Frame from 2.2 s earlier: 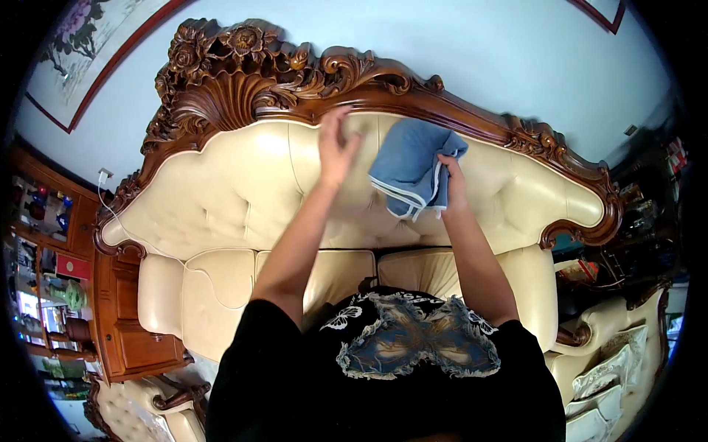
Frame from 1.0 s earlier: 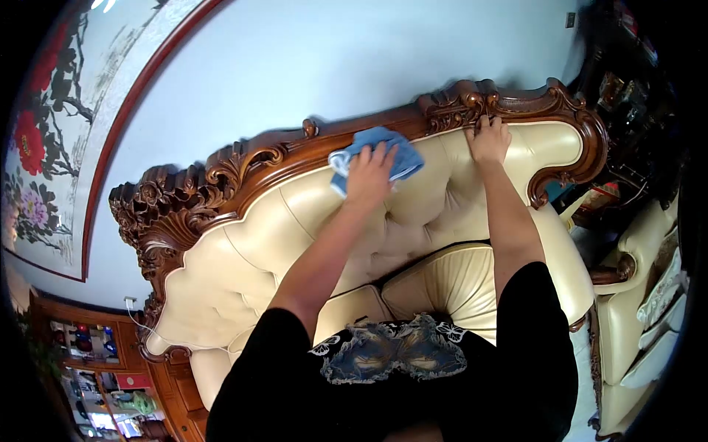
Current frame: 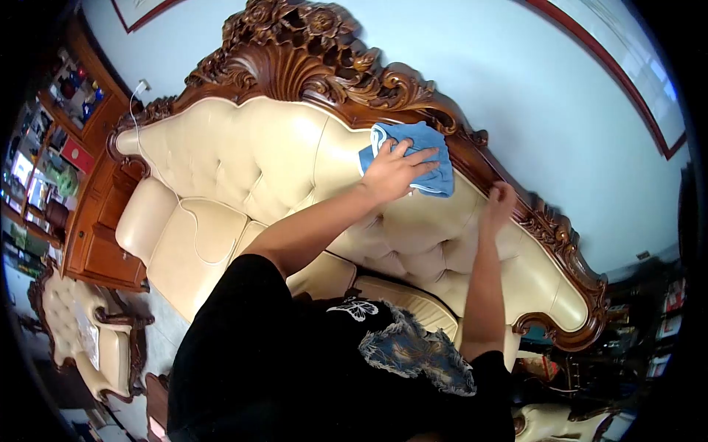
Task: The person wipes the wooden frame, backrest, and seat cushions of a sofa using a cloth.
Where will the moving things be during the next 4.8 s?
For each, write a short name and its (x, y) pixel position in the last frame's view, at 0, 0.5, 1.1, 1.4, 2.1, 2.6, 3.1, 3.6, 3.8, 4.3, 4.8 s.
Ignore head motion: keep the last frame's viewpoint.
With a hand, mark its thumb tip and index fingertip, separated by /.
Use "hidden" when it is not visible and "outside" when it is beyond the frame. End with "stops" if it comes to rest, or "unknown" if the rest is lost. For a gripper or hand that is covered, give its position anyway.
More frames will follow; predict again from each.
blue cloth with white trim: (409, 158) (284, 123) (238, 113) (206, 107) (219, 103) (260, 104) (266, 63) (267, 93) (275, 82) outside (302, 10)
left hand: (410, 189)/(435, 164) (293, 147)/(301, 116) (257, 123)/(245, 102) (221, 106)/(201, 97) (220, 97)/(233, 94) (279, 123)/(270, 87) (294, 58)/(260, 45) (277, 116)/(284, 87) (290, 94)/(283, 72) (311, 4)/outside (334, 15)/(336, 6)
right hand: (494, 187)/(496, 186) (471, 181)/(477, 182) (474, 178)/(476, 182) (473, 179)/(476, 182) stops

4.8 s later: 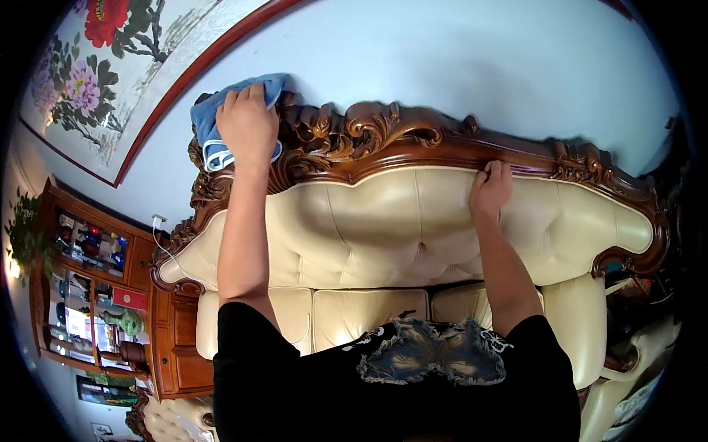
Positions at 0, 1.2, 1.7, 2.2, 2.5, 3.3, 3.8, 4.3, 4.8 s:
blue cloth with white trim: (234, 119) (348, 118) (416, 127) (318, 116) (217, 144) (190, 165) (190, 147) (210, 177) (211, 171)
left hand: (264, 106)/(259, 96) (374, 121)/(387, 96) (459, 144)/(462, 134) (345, 135)/(354, 124) (217, 150)/(217, 129) (180, 153)/(180, 145) (203, 138)/(195, 117) (218, 166)/(214, 149) (221, 145)/(208, 140)

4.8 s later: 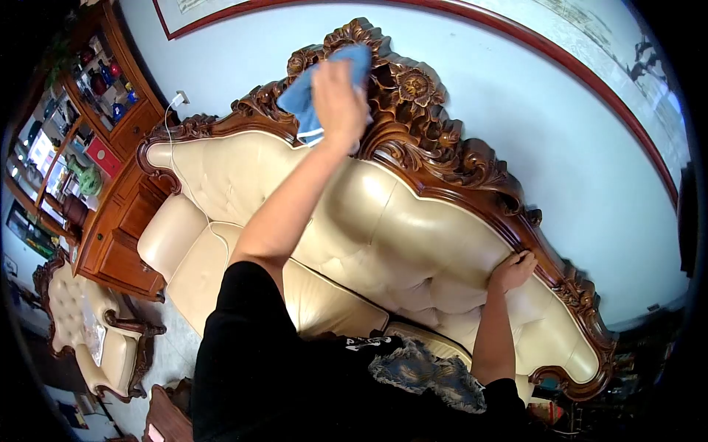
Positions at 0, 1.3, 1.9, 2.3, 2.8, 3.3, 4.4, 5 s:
blue cloth with white trim: (325, 93) (272, 119) (331, 175) (324, 134) (277, 193) (268, 162) (386, 225) (313, 192)
left hand: (357, 79)/(350, 64) (262, 97)/(261, 75) (356, 171)/(362, 155) (355, 122)/(348, 107) (257, 161)/(247, 159) (290, 148)/(269, 136) (407, 243)/(420, 219) (353, 190)/(322, 167)

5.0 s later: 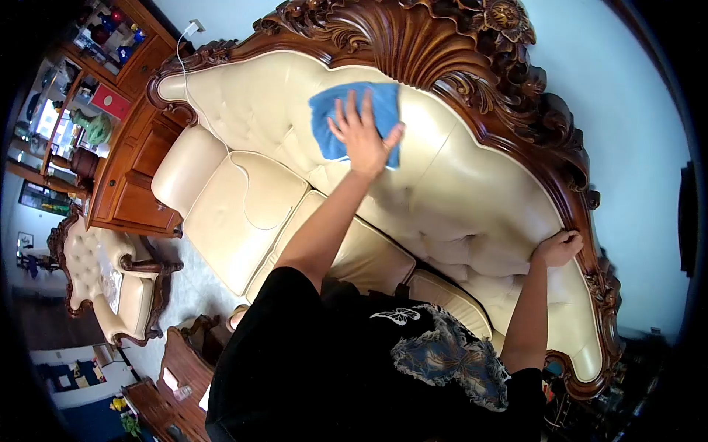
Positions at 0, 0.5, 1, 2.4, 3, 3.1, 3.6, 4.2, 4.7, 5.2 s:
blue cloth with white trim: (354, 122) (347, 105) (358, 134) (537, 194) (542, 198) (550, 205) (541, 198) (567, 241) (590, 273) (585, 286)
left hand: (404, 124)/(368, 93) (381, 121)/(372, 89) (386, 133)/(363, 109) (541, 241)/(567, 224) (553, 227)/(574, 209) (557, 234)/(580, 219) (540, 216)/(563, 200) (563, 262)/(584, 254) (584, 289)/(601, 283) (583, 300)/(594, 292)
right hand: (572, 229)/(569, 233) (571, 231)/(570, 233) (569, 235)/(571, 234) (566, 231)/(570, 235) (564, 236)/(572, 236) (564, 236)/(576, 235) (567, 236)/(571, 238) (591, 314)/(598, 315) (592, 323)/(596, 322) (593, 322)/(597, 324)

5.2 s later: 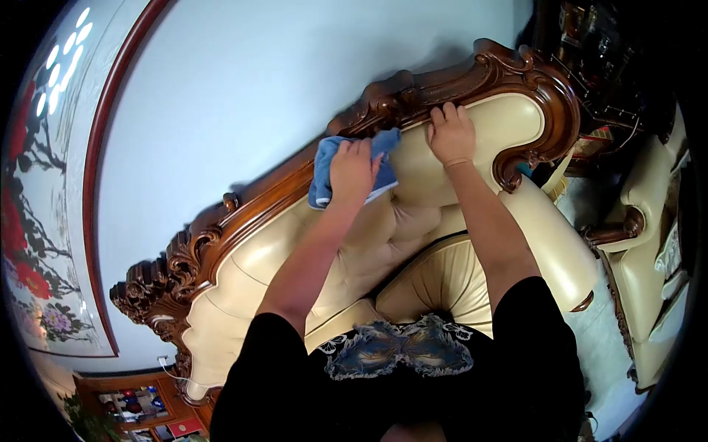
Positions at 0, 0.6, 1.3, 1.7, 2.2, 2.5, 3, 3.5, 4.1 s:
blue cloth with white trim: (352, 168) (357, 164) (315, 235) (315, 251) (310, 273) (308, 271) (292, 257) (285, 173) (308, 159)
left hand: (379, 162)/(370, 143) (394, 170)/(395, 154) (273, 238)/(281, 218) (280, 259)/(284, 246) (258, 276)/(283, 255) (278, 284)/(280, 269) (295, 291)/(285, 272) (236, 273)/(226, 263) (235, 278)/(225, 270)
right hand: (432, 124)/(436, 115) (432, 125)/(434, 112) (432, 125)/(434, 114) (364, 240)/(348, 239) (324, 287)/(325, 255) (342, 253)/(340, 238) (312, 267)/(314, 247) (293, 174)/(274, 154) (312, 161)/(291, 144)

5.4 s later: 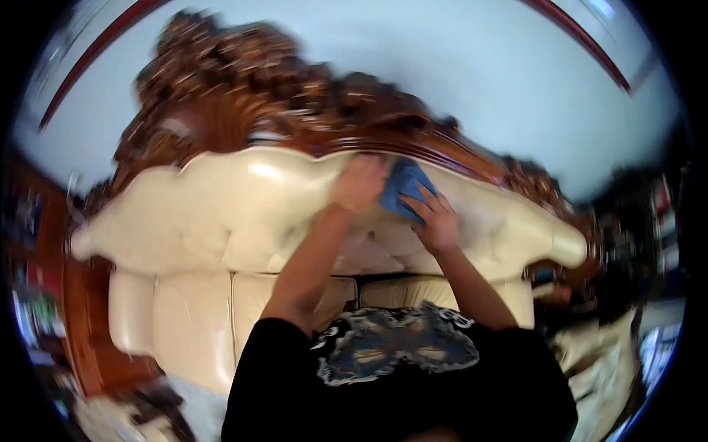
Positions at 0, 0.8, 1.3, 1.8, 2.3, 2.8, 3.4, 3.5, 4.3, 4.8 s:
blue cloth with white trim: (406, 188) (543, 221) (549, 224) (539, 206) (509, 202) (489, 185) (504, 229) (500, 227) (513, 264) (358, 278)
right hand: (417, 218)/(405, 197) (539, 231)/(543, 222) (550, 235)/(550, 223) (539, 219)/(543, 202) (508, 208)/(509, 192) (478, 202)/(484, 182) (495, 245)/(503, 229) (487, 242)/(496, 231) (514, 266)/(531, 270) (370, 266)/(363, 265)

